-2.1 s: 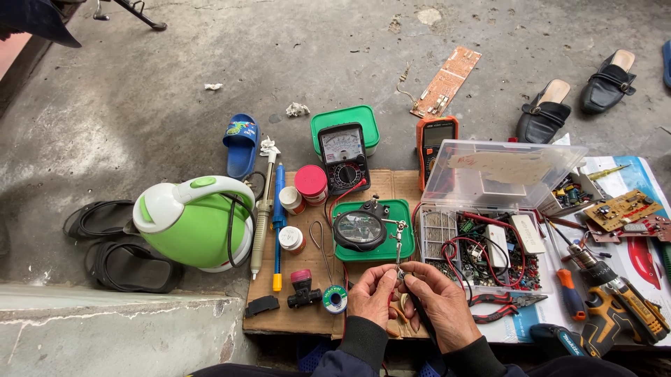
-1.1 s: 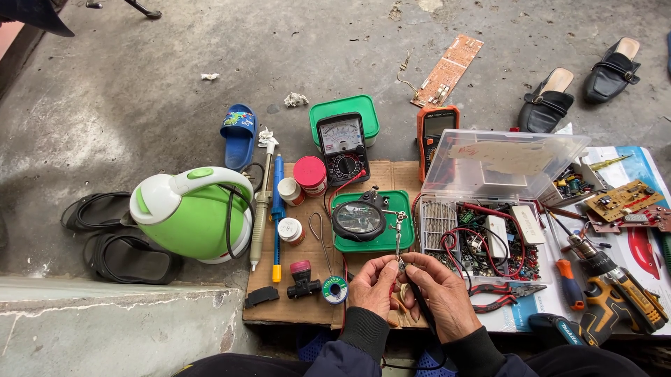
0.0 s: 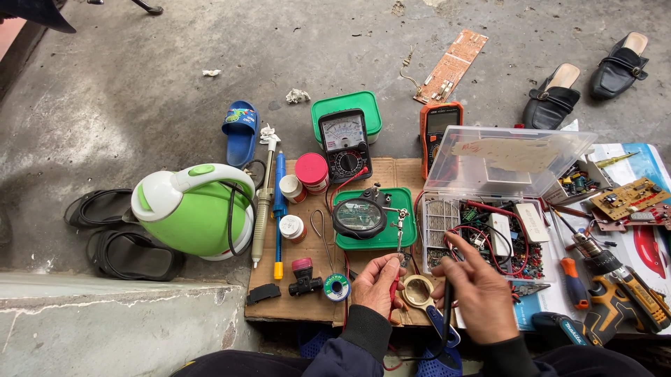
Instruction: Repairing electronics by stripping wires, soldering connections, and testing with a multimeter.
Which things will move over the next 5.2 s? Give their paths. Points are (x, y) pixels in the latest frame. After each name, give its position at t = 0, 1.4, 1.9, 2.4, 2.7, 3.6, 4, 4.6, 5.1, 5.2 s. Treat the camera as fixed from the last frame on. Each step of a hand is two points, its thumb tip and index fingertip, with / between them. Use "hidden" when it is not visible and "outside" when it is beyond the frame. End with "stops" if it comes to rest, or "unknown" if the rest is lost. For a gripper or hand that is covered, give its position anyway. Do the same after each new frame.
black multimeter probe: (449, 288) (454, 273) (442, 268) (447, 267) (446, 268) (441, 266) stops
right hand: (447, 265)/(448, 235) (452, 272)/(471, 239) (436, 277)/(436, 235) (430, 261)/(416, 254) (427, 262)/(415, 255) stops

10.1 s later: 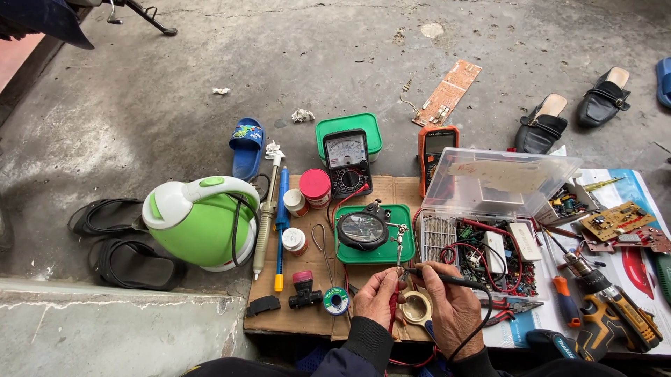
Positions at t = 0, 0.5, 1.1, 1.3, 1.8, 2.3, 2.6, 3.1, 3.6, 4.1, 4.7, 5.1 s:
black multimeter probe: (445, 278) (444, 278) (443, 279) (440, 278) (441, 277) (443, 273) (420, 251) hidden hidden hidden hidden hidden
red multimeter probe: (393, 305) (394, 305) (394, 304) (393, 303) (393, 302) (402, 287) (429, 286) (473, 285) (516, 283) (433, 268) (353, 254) (346, 280)
left hand: (393, 274)/(398, 272) (394, 275)/(398, 272) (393, 274)/(398, 272) (393, 274)/(398, 271) (392, 273)/(398, 271) (398, 269)/(400, 272) (397, 268)/(398, 275) (411, 294)/(414, 297) (531, 287)/(529, 295) (426, 271)/(427, 291) (363, 250)/(360, 248) (356, 245)/(353, 244)
right hand: (429, 274)/(420, 267) (428, 274)/(420, 268) (427, 274)/(419, 268) (428, 274)/(419, 267) (428, 273)/(418, 268) (426, 255)/(413, 262) (399, 239)/(393, 259) (432, 263)/(421, 261) outside/(463, 371) (438, 362)/(444, 358) (397, 348)/(389, 320) (436, 331)/(431, 324)

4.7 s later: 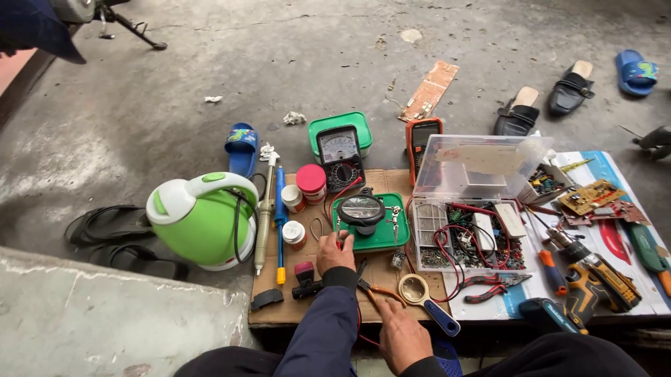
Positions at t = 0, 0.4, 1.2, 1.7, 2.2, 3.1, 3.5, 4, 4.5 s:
red multimeter probe: (339, 242) (334, 264) (318, 335) (332, 336) (341, 338) (350, 339) (350, 339) (356, 342) (356, 342)
orange-handled needle-nose pliers: (374, 292) (374, 292) (378, 308) (373, 321) (382, 318) (383, 317) (384, 320) (386, 322) (420, 344)
left hand: (348, 237)/(346, 235) (342, 232)/(339, 231) (332, 288)/(335, 290) (337, 285)/(338, 291) (349, 290)/(352, 294) (354, 290)/(358, 296) (360, 293)/(359, 295) (364, 297)/(362, 296) (369, 298)/(364, 305)
right hand: (386, 326)/(377, 300) (422, 306)/(417, 301) (387, 306)/(380, 300) (376, 307)/(374, 312) (378, 332)/(368, 329) (376, 330)/(375, 309) (379, 330)/(378, 310) (380, 331)/(378, 317) (410, 355)/outside

